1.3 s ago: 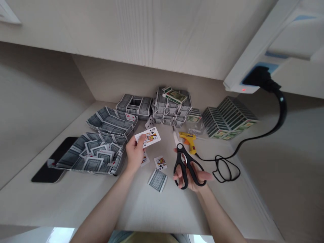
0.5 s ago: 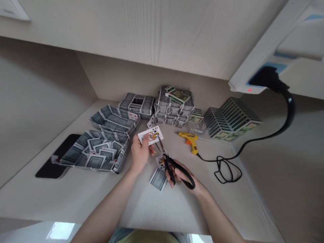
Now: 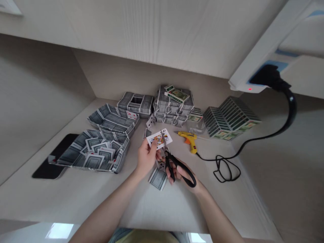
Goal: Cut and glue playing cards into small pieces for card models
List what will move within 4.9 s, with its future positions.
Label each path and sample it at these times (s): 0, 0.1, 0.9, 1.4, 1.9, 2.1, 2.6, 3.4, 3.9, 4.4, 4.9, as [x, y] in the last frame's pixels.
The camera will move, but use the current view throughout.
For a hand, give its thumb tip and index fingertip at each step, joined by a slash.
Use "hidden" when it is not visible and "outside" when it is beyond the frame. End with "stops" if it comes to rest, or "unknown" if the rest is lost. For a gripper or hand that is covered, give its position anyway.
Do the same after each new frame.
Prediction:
right hand: [178, 168]/[165, 161] [177, 167]/[164, 162] [177, 167]/[166, 161] [177, 167]/[166, 161] [176, 168]/[164, 161] [175, 167]/[165, 162] [175, 167]/[165, 164] [173, 168]/[166, 165] [172, 168]/[168, 171] [171, 168]/[165, 167] [171, 169]/[164, 162]

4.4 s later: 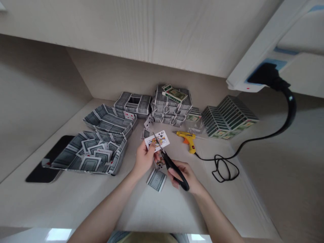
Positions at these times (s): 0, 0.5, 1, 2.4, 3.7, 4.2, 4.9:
black-handled scissors: [169, 161] [168, 161] [168, 164] [174, 153] stops
queen of clubs playing card: [157, 141] [157, 141] [149, 142] [153, 145] [167, 157] [169, 155] [170, 156]
half of a queen of clubs card: hidden hidden [159, 142] [158, 153] hidden hidden hidden
left hand: [157, 142]/[155, 146] [157, 142]/[155, 145] [152, 142]/[153, 146] [152, 141]/[151, 143] [166, 152]/[169, 149] [171, 165]/[172, 152] [171, 153]/[174, 155]
right hand: [169, 169]/[163, 168] [169, 170]/[162, 163] [167, 173]/[160, 163] [177, 160]/[177, 149] [167, 166]/[170, 151] [171, 165]/[171, 152] [174, 161]/[172, 160]

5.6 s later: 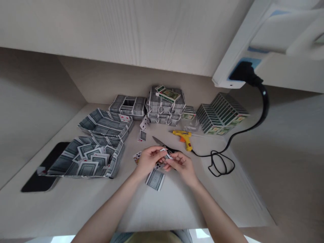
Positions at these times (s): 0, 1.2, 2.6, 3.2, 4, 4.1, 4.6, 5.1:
queen of clubs playing card: [166, 154] [167, 153] [165, 153] [154, 143] [155, 146] stops
left hand: [167, 152]/[167, 150] [165, 152]/[168, 149] [163, 149]/[165, 147] [152, 141]/[151, 138] unknown
right hand: [169, 160]/[169, 158] [170, 158]/[167, 161] [168, 158]/[164, 151] [156, 146]/[156, 144] [161, 146]/[160, 149] [161, 146]/[160, 149] [162, 146]/[160, 151] [162, 145]/[162, 151]

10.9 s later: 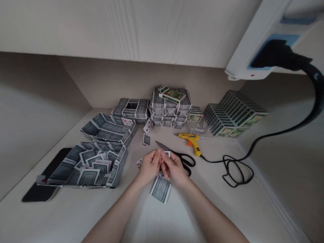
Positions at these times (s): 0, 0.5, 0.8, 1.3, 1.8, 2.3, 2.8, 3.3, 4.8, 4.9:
left hand: [162, 150]/[162, 161] [162, 150]/[162, 162] [162, 150]/[162, 161] [164, 149]/[164, 162] [167, 152]/[164, 161] [168, 152]/[166, 162] [165, 151]/[164, 162] [164, 150]/[160, 165] [161, 153]/[155, 166] [161, 153]/[155, 166]
right hand: [163, 153]/[163, 162] [165, 152]/[164, 162] [166, 151]/[165, 162] [168, 150]/[167, 163] [169, 149]/[166, 161] [170, 149]/[168, 162] [169, 149]/[167, 162] [170, 150]/[169, 164] [168, 153]/[170, 165] [168, 153]/[170, 166]

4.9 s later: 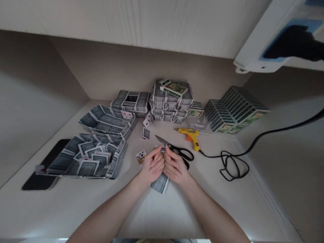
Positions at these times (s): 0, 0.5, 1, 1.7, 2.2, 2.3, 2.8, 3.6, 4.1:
queen of clubs playing card: [163, 149] [163, 150] [164, 150] [164, 150] [164, 150] [164, 150] [165, 146] [163, 143] [163, 142]
left hand: [160, 148]/[154, 160] [160, 148]/[154, 160] [160, 148]/[154, 161] [160, 148]/[153, 161] [160, 149]/[153, 161] [160, 148]/[153, 161] [161, 142]/[160, 154] [163, 143]/[163, 142] [162, 143]/[165, 143]
right hand: [167, 147]/[169, 160] [168, 148]/[173, 161] [168, 148]/[173, 162] [169, 148]/[173, 162] [169, 148]/[174, 162] [169, 148]/[174, 162] [170, 143]/[166, 157] [167, 145]/[166, 154] [172, 142]/[169, 159]

